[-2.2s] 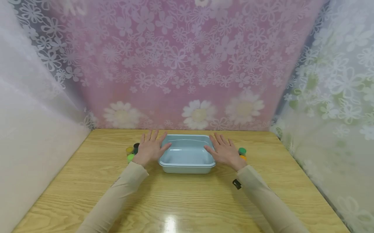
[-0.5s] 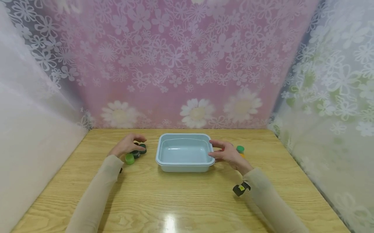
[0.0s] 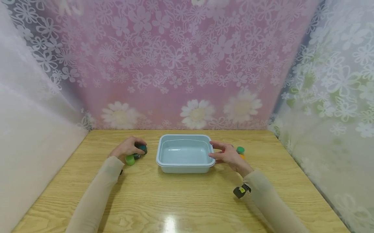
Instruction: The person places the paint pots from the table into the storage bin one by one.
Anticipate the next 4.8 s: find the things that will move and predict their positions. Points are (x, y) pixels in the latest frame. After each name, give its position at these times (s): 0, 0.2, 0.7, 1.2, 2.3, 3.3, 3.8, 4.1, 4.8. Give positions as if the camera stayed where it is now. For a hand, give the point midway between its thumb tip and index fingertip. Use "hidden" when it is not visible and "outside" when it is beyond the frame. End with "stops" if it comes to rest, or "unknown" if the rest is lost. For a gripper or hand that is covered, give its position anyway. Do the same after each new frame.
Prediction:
dark teal paint pot: (143, 149) (143, 149) (145, 141) (153, 137) (176, 141) (194, 146) (198, 145) (198, 149) (199, 151)
left hand: (150, 147) (150, 147) (153, 139) (160, 135) (182, 140) (200, 145) (204, 145) (204, 148) (203, 148)

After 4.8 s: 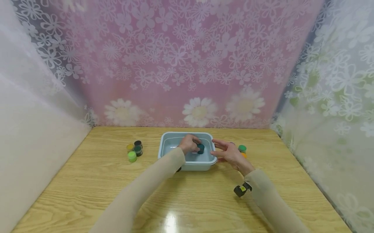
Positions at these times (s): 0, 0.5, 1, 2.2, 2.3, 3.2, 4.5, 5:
left hand: (205, 146) (205, 145) (207, 142) (182, 136) (179, 135) (156, 141) (137, 153) (137, 157)

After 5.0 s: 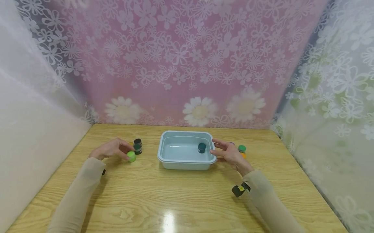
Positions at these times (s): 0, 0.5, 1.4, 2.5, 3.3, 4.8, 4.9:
lime green paint pot: (131, 156) (131, 155) (140, 142) (155, 133) (181, 141) (198, 154) (199, 154)
left hand: (137, 155) (137, 155) (148, 140) (161, 131) (187, 141) (204, 153) (204, 153)

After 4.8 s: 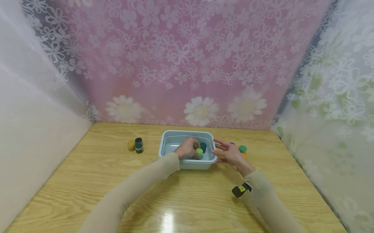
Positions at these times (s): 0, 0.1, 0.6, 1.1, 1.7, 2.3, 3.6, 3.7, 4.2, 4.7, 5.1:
left hand: (205, 153) (204, 152) (205, 151) (206, 150) (203, 145) (193, 138) (161, 136) (158, 137) (146, 143) (145, 146) (146, 148)

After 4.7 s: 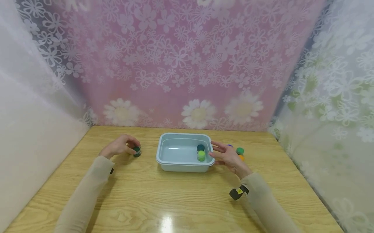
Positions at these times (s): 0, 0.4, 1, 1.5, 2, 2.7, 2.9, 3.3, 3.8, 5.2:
dark green paint pot: (136, 151) (137, 153) (138, 150) (142, 145) (149, 141) (165, 138) (168, 139) (173, 139) (179, 140) (191, 149)
left hand: (143, 149) (143, 151) (145, 148) (150, 144) (156, 139) (172, 137) (175, 139) (180, 139) (186, 139) (197, 148)

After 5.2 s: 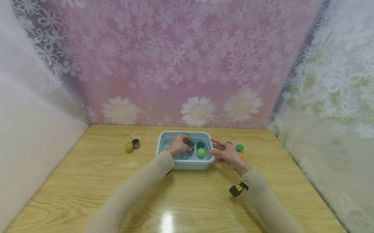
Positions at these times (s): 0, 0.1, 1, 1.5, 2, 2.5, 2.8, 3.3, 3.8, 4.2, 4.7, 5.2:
left hand: (196, 146) (196, 146) (194, 145) (195, 141) (189, 133) (183, 132) (182, 132) (172, 130) (159, 131) (149, 133) (142, 136) (143, 140)

